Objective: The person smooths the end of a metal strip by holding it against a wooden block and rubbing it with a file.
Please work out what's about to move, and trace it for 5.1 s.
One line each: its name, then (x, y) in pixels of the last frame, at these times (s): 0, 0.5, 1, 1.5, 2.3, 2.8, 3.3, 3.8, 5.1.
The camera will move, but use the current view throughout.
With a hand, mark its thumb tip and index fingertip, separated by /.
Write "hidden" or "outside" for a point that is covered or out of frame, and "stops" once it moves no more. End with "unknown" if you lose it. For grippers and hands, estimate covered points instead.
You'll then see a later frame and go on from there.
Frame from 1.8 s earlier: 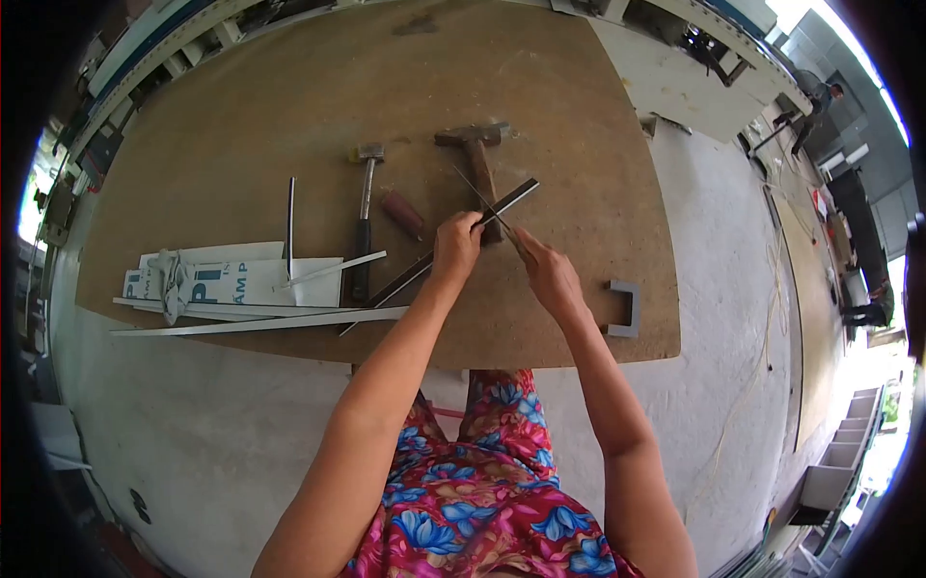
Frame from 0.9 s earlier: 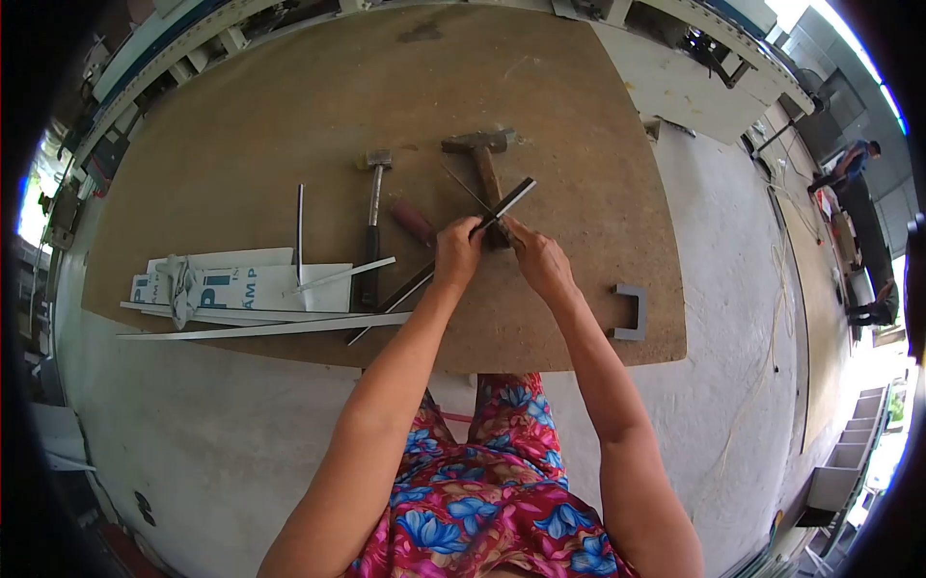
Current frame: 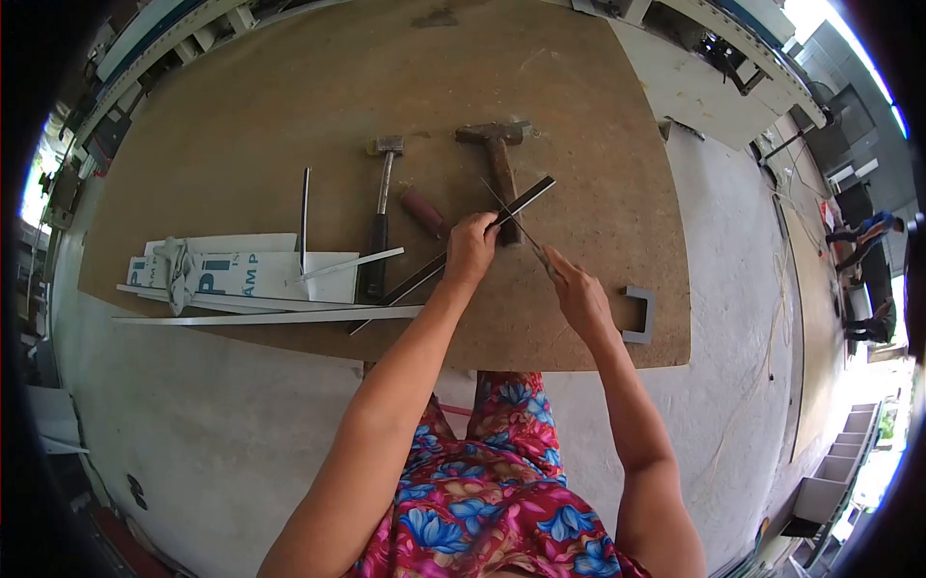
flat file blade with cloth-wrapped handle: (532, 243) (524, 230) (506, 211) (517, 224) (550, 232) (537, 247) stops
right hand: (552, 269)/(544, 241) (550, 266)/(540, 240) (539, 249)/(529, 224) (548, 260)/(537, 234) (569, 282)/(567, 246) (555, 287)/(553, 256) stops

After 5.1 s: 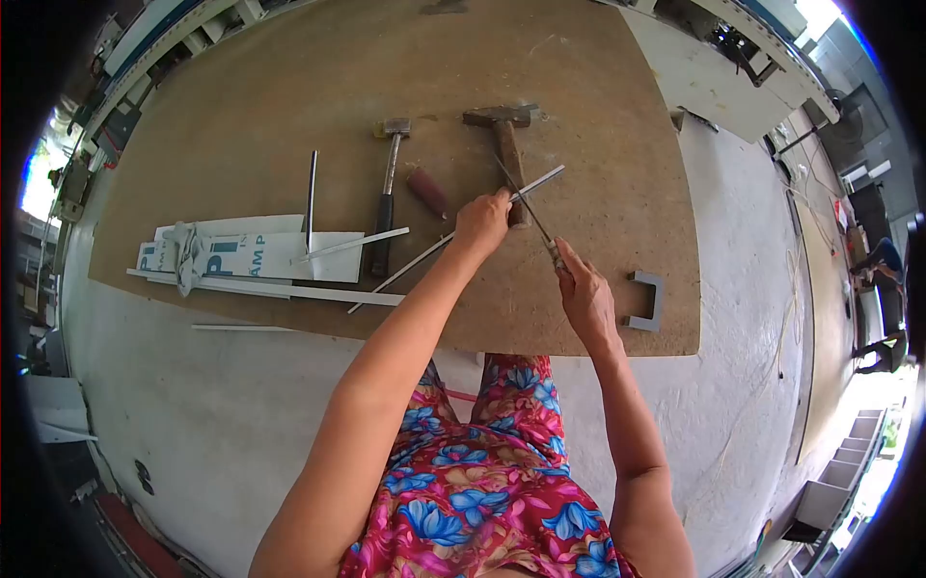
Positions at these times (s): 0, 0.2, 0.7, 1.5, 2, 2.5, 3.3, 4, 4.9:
long thin metal strip: (453, 236) (454, 234) (454, 234) (453, 235) (452, 234) (431, 245) (420, 250) (391, 293) (391, 293)
flat file blade with cloth-wrapped handle: (543, 231) (543, 231) (533, 213) (537, 219) (544, 235) (543, 231) (592, 247) (590, 247) (587, 255)
left hand: (509, 203)/(500, 204) (509, 204)/(499, 206) (509, 203)/(498, 206) (509, 202)/(499, 204) (507, 201)/(501, 202) (505, 200)/(496, 200) (478, 211)/(480, 196) outside/(650, 500) outside
right hand: (565, 272)/(562, 240) (565, 273)/(562, 241) (554, 252)/(550, 221) (555, 254)/(551, 224) (560, 266)/(556, 238) (562, 267)/(558, 237) (583, 297)/(604, 263) (568, 302)/(592, 271) (574, 300)/(599, 265)

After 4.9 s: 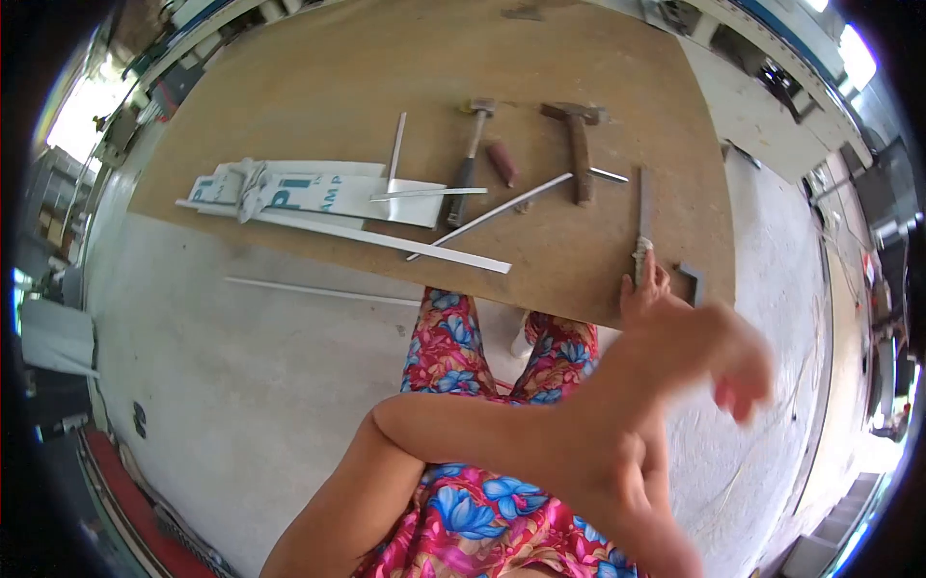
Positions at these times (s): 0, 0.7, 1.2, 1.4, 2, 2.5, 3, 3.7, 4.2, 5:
long thin metal strip: (491, 214) (487, 214) (487, 217) (494, 205) (534, 181) (584, 225) (585, 241) (583, 252) stops
short metal strip piece: (609, 176) (609, 176) (609, 176) (608, 180) (635, 213) (650, 218) (648, 214) (649, 216) (652, 212) (653, 209)
left hand: (695, 545)/(750, 374) (489, 226)/(485, 213) (479, 219)/(479, 221) (484, 211)/(485, 213) (530, 180)/(531, 177) (573, 228)/(575, 228) (579, 243)/(582, 243) (583, 251)/(587, 245) (586, 255)/(588, 246) (585, 260)/(587, 247)
right hand: (626, 280)/(652, 250) (632, 267)/(656, 241) (613, 189)/(614, 164) (616, 186)/(615, 180) (639, 216)/(640, 217) (659, 219)/(651, 220) (653, 212)/(650, 212) stops

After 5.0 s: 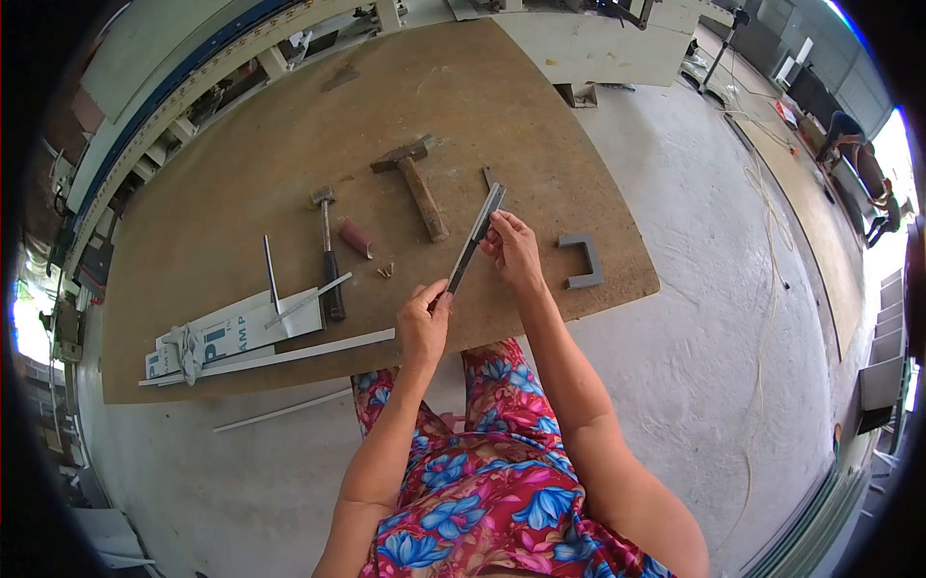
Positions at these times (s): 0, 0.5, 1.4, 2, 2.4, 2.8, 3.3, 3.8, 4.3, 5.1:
long thin metal strip: (449, 289) (422, 282) (411, 290) (389, 277) (397, 258) (401, 249) stops
flat file blade with cloth-wrapped handle: (503, 238) (503, 238) (503, 238) (503, 238) (508, 233) (489, 237) (444, 252) (445, 254) (433, 240) (429, 233)
short metal strip piece: (491, 212) (465, 228) (458, 240) (531, 217) stops
left hand: (447, 296)/(444, 282) (435, 263)/(432, 258) (431, 262)/(427, 265) (415, 247)/(412, 248) (423, 236)/(420, 234) (428, 228)/(424, 225) (428, 228)/(423, 231) stops
right hand: (495, 213)/(488, 212) (472, 225)/(468, 227) (462, 240)/(456, 241) (533, 215)/(537, 213) (507, 251)/(526, 230) (495, 257)/(497, 234) (468, 280)/(463, 261) (467, 281)/(463, 261) (457, 266)/(454, 249) (454, 256)/(450, 238)

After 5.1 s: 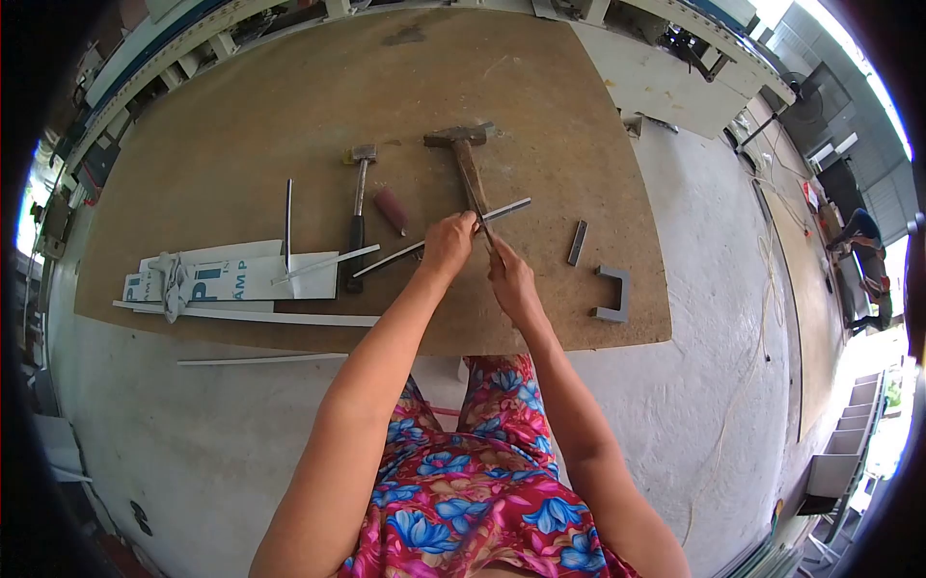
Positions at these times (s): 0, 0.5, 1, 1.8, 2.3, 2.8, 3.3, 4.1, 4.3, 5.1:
flat file blade with cloth-wrapped handle: (485, 231) (483, 227) (485, 229) (484, 225) (484, 227) (492, 244) (497, 259) (488, 237) (495, 250) (497, 259)
right hand: (498, 258)/(497, 239) (493, 248)/(493, 230) (497, 257)/(496, 238) (494, 250)/(493, 232) (494, 250)/(493, 232) (500, 269)/(498, 251) (504, 281)/(503, 261) (497, 259)/(495, 242) (503, 272)/(502, 257) (506, 286)/(505, 265)

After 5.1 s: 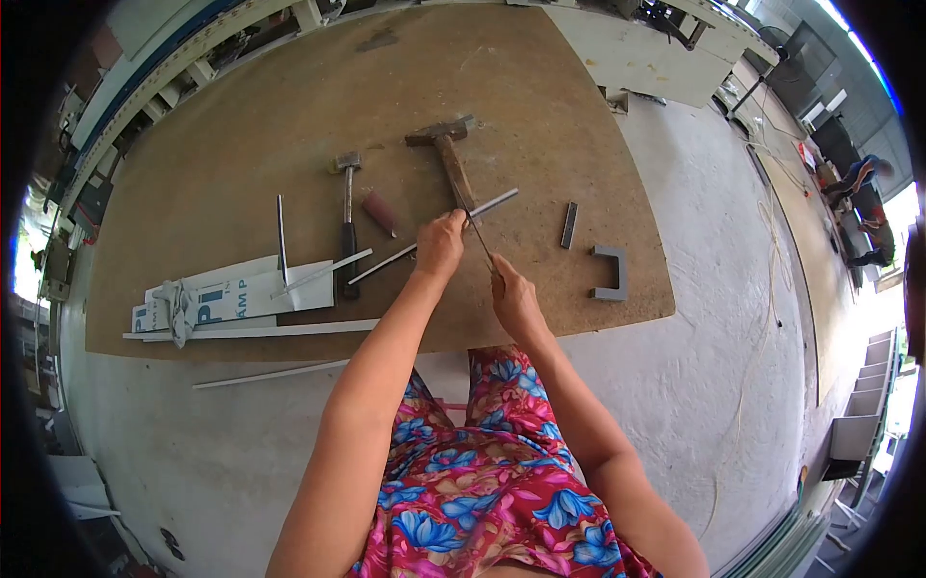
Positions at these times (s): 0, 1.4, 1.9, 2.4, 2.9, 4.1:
flat file blade with cloth-wrapped handle: (486, 250) (482, 241) (479, 235) (471, 222) (469, 217) (473, 225)
right hand: (498, 276)/(494, 255) (489, 260)/(488, 243) (487, 252)/(485, 238) (482, 246)/(481, 233) (480, 245)/(478, 242) (481, 251)/(480, 241)

